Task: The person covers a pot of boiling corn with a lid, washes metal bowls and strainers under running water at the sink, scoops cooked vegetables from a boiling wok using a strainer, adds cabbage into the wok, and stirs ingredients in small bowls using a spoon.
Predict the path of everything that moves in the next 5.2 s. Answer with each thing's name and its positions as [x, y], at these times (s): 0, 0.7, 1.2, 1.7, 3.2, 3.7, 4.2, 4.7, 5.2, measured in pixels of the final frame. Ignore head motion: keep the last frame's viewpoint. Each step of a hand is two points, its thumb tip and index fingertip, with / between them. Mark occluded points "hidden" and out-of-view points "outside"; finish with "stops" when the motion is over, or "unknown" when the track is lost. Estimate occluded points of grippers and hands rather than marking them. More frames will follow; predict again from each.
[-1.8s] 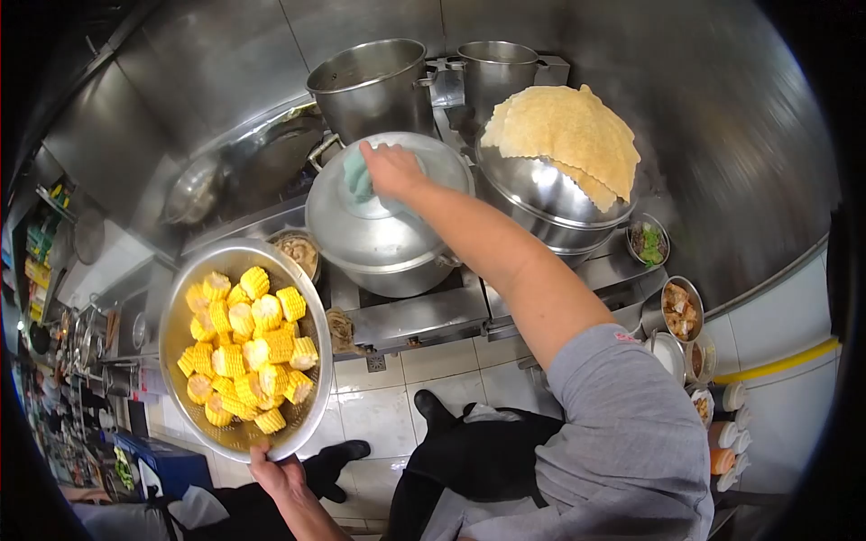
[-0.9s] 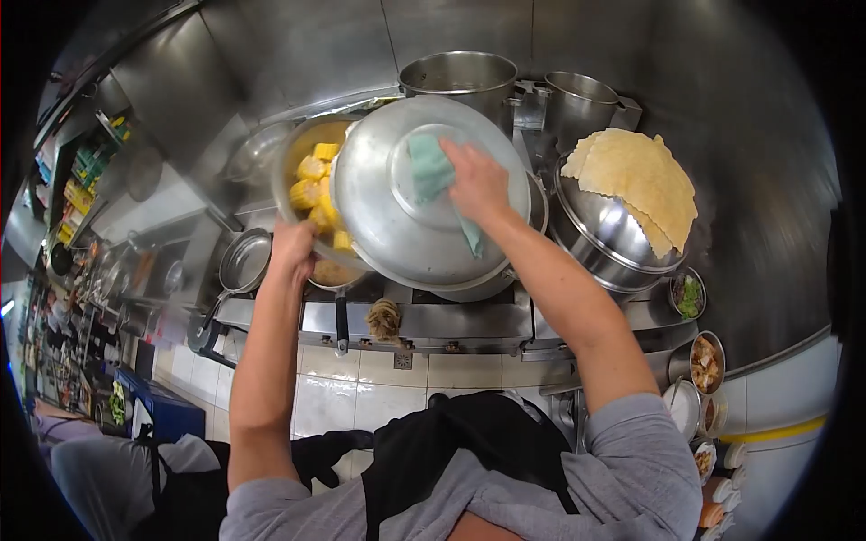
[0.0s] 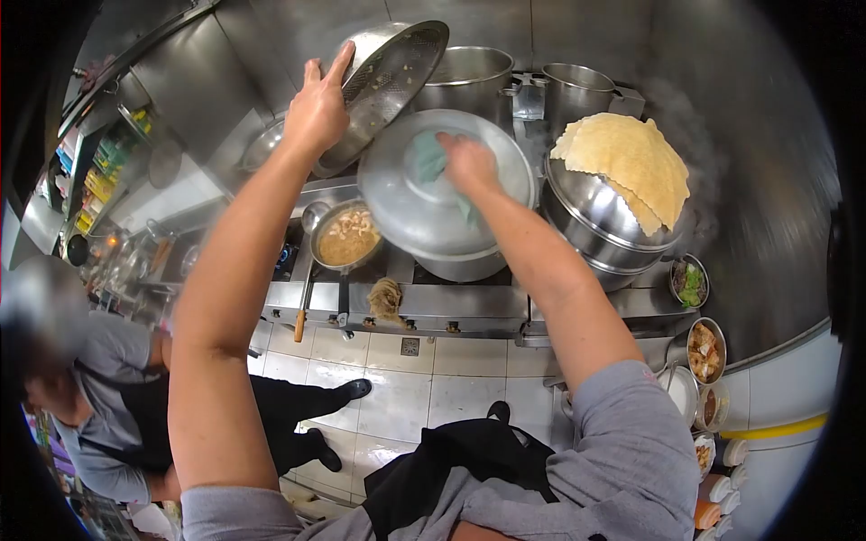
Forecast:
perforated steel colander: [383, 89] [307, 224] [357, 422] [357, 463] [379, 523] [388, 529] outside outside outside
large aluminium pot lid: [445, 183] [477, 185] [448, 120] [450, 173] [446, 185] [450, 196] [454, 190] stops
green cloth: [430, 157] [444, 168] [460, 75] [440, 143] [437, 155] [439, 167] [375, 208] [397, 387] hidden
left hand: [328, 107]/[346, 47] [259, 327]/[230, 261] [337, 476]/[314, 436] [346, 513]/[318, 479] outside outside outside outside outside
right hand: [457, 157]/[443, 138] [458, 159]/[451, 147] [471, 79]/[462, 65] [459, 139]/[447, 124] [453, 150]/[438, 131] [454, 161]/[442, 142] [373, 190]/[359, 166] [392, 379]/[374, 378] [451, 391]/[447, 392]

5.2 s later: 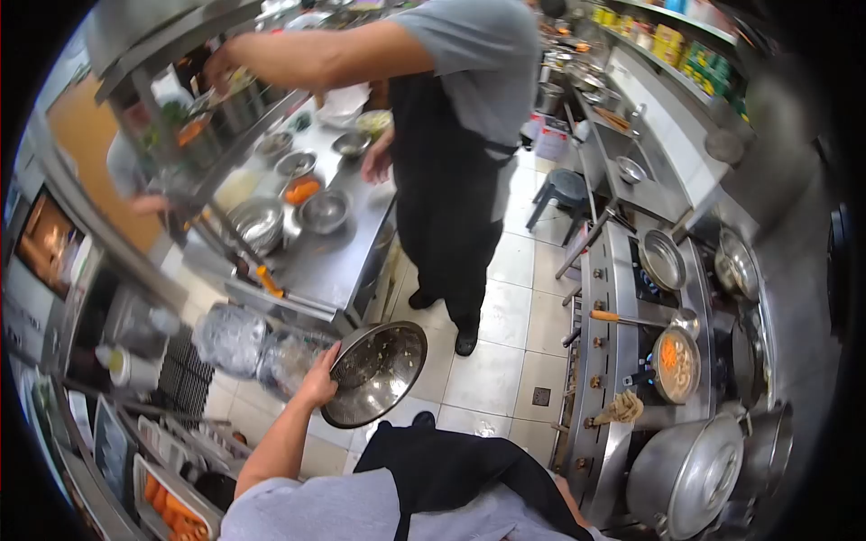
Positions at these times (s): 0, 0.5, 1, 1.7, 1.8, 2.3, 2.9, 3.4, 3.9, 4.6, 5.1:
perforated steel colander: [374, 375] [310, 420] [155, 338] [183, 329] [168, 327] [200, 342] [131, 318] [207, 340] [187, 340] [251, 362] [261, 369]
green cloth: hidden hidden hidden hidden [456, 432] [452, 422] hidden hidden hidden [456, 430] [328, 265]
left hand: [331, 382]/[335, 343] [286, 448]/[267, 415] [169, 369]/[147, 360] [195, 360]/[173, 348] [185, 359]/[162, 349] [202, 371]/[182, 361] [148, 358]/[123, 349] [205, 368]/[190, 353] [204, 375]/[182, 361] [216, 401]/[213, 388] [200, 390]/[202, 377]
right hand: [544, 480]/[541, 475] [555, 450]/[551, 445] [505, 439]/[503, 430] [456, 447]/[458, 436] [459, 445]/[461, 435] [450, 431]/[448, 421] [429, 424]/[437, 410] [439, 440]/[444, 427] [457, 436]/[458, 430] [443, 430]/[450, 417] [408, 348]/[410, 330]

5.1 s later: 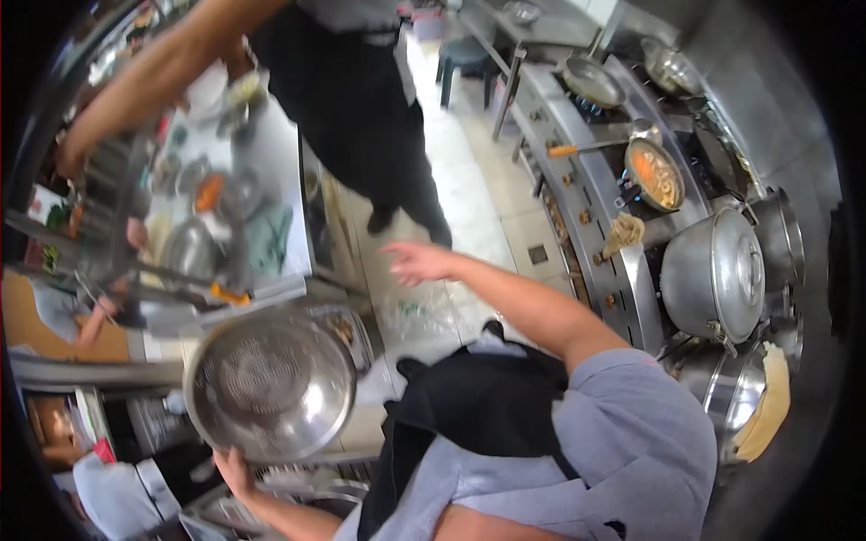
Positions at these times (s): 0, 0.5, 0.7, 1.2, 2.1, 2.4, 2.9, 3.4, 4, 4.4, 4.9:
perforated steel colander: [271, 385] [348, 358] [370, 374] [383, 421] [376, 427] [368, 437] [374, 446] [335, 410] [354, 330] [355, 336] [351, 302]
clear plastic bag with green print: [415, 319] [415, 319] [415, 319] [415, 319] [422, 342] [314, 350] [302, 359] [294, 360] stops
left hand: [235, 450]/[228, 435] [313, 422]/[306, 413] [330, 424]/[320, 407] [366, 471]/[350, 453] [365, 462]/[364, 467] [367, 485]/[353, 476] [375, 495]/[354, 484] [314, 457]/[301, 447] [304, 353]/[298, 342] [299, 349]/[294, 342] [321, 294]/[309, 292]
right hand: [394, 273]/[384, 254] [493, 288]/[483, 279] [528, 283]/[522, 270] [452, 310]/[442, 308] [421, 327]/[419, 321] [312, 335]/[310, 327] [323, 346]/[300, 331] [550, 259]/[551, 241] [577, 309]/[575, 291] [576, 357]/[577, 339] [506, 251]/[494, 219]

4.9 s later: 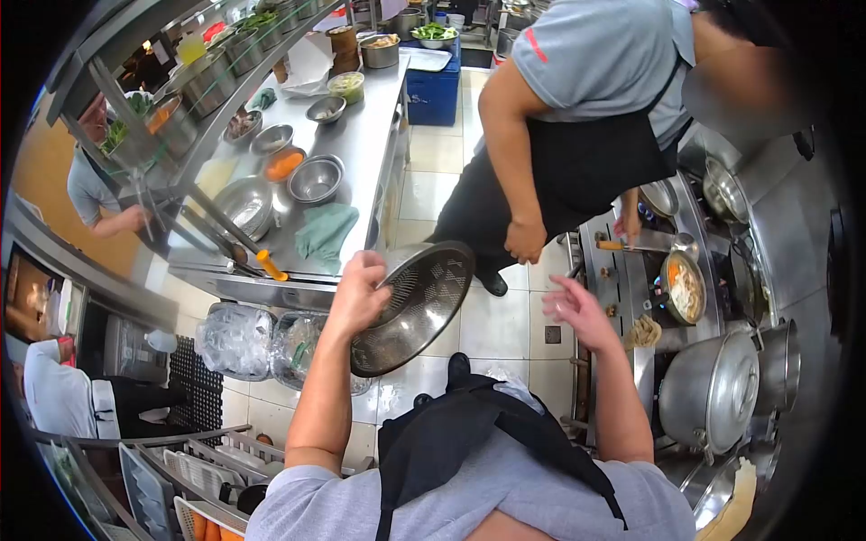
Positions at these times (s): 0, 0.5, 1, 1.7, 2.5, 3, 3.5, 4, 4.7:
perforated steel colander: [411, 307] [404, 239] [401, 145] [463, 103] [502, 47] [490, 63] [533, 53] [570, 47] [600, 71]
left hand: [387, 290]/[377, 284] [378, 234]/[370, 231] [384, 144]/[379, 141] [449, 98]/[443, 96] [479, 36]/[481, 33] [483, 46]/[481, 43] unknown
right hand: [557, 308]/[553, 279] [517, 282]/[505, 264] [531, 326]/[536, 316] [477, 158]/[474, 150] [503, 225]/[511, 231] [526, 181]/[529, 186] unknown

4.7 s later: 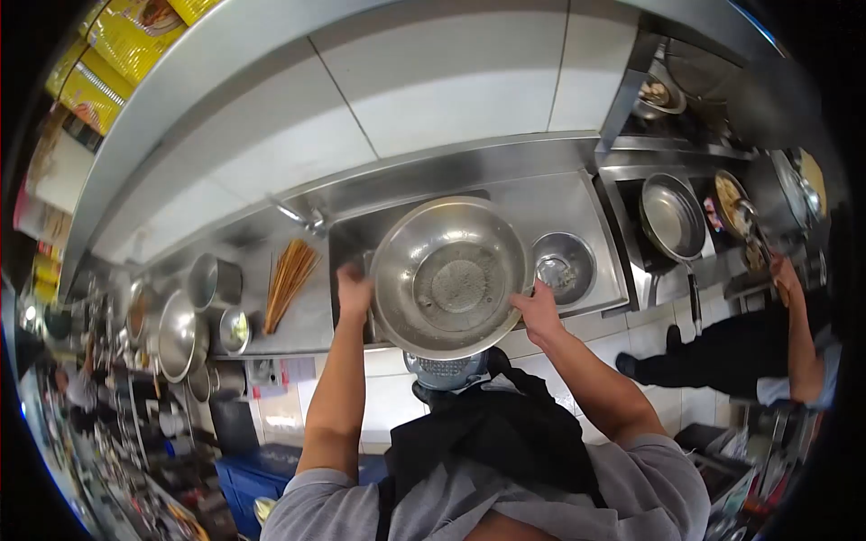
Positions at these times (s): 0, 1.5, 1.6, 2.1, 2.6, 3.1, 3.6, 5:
perforated steel colander: [451, 277] [446, 287] [448, 285] [393, 258] [394, 268] [381, 258] [385, 281] [374, 299]
left hand: [369, 280]/[356, 269] [369, 230]/[373, 233] [353, 238]/[349, 243] [336, 269]/[328, 242] [348, 309]/[339, 292] [335, 293]/[326, 286] [324, 283]/[322, 280] [331, 313]/[330, 313]
right hand: [510, 296]/[508, 281] [477, 310]/[485, 301] [476, 304]/[482, 297] [449, 286]/[452, 280] [457, 279]/[466, 260] [436, 283]/[442, 273] [443, 284]/[438, 282] [367, 236]/[377, 240]

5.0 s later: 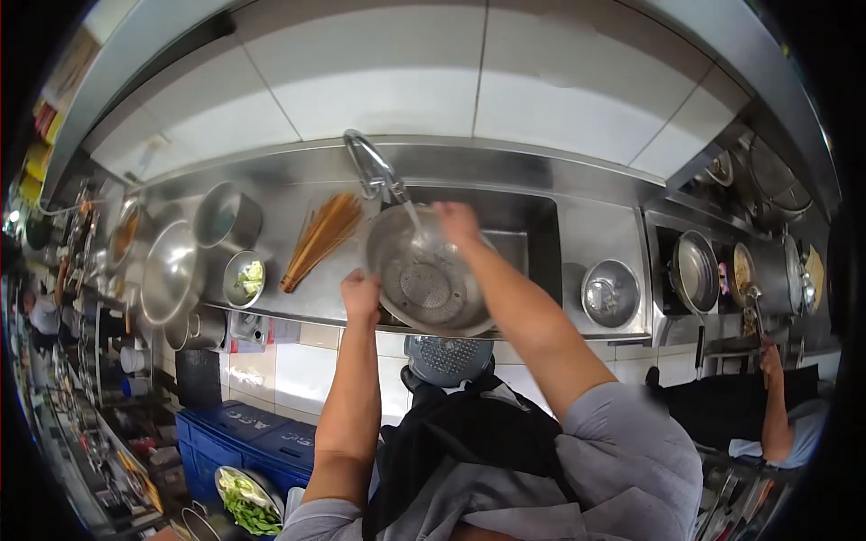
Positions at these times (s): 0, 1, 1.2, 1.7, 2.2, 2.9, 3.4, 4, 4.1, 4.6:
perforated steel colander: [429, 273] [288, 392] [216, 418] [260, 360] [328, 305] [302, 295] [336, 289] stops
large steel mixing bowl: [171, 270] [171, 270] [171, 270] [171, 270] [171, 270] [140, 290] [225, 314] [487, 262] [484, 252] [480, 244]
left hand: [378, 277]/[376, 276] [401, 330]/[401, 322] [325, 372]/[313, 377] [261, 390]/[257, 389] [214, 339]/[222, 343] [153, 332]/[160, 329] [221, 410]/[221, 398] [430, 313]/[434, 310] [429, 302]/[431, 297] [423, 256]/[412, 241]
right hand: [435, 205]/[441, 212] [515, 290]/[517, 281] [487, 302]/[485, 291] [415, 280]/[410, 269] [407, 233]/[407, 230] [389, 287]/[393, 281] [407, 220]/[408, 223] [540, 201]/[533, 200] [541, 198]/[535, 193] [547, 233]/[546, 231]

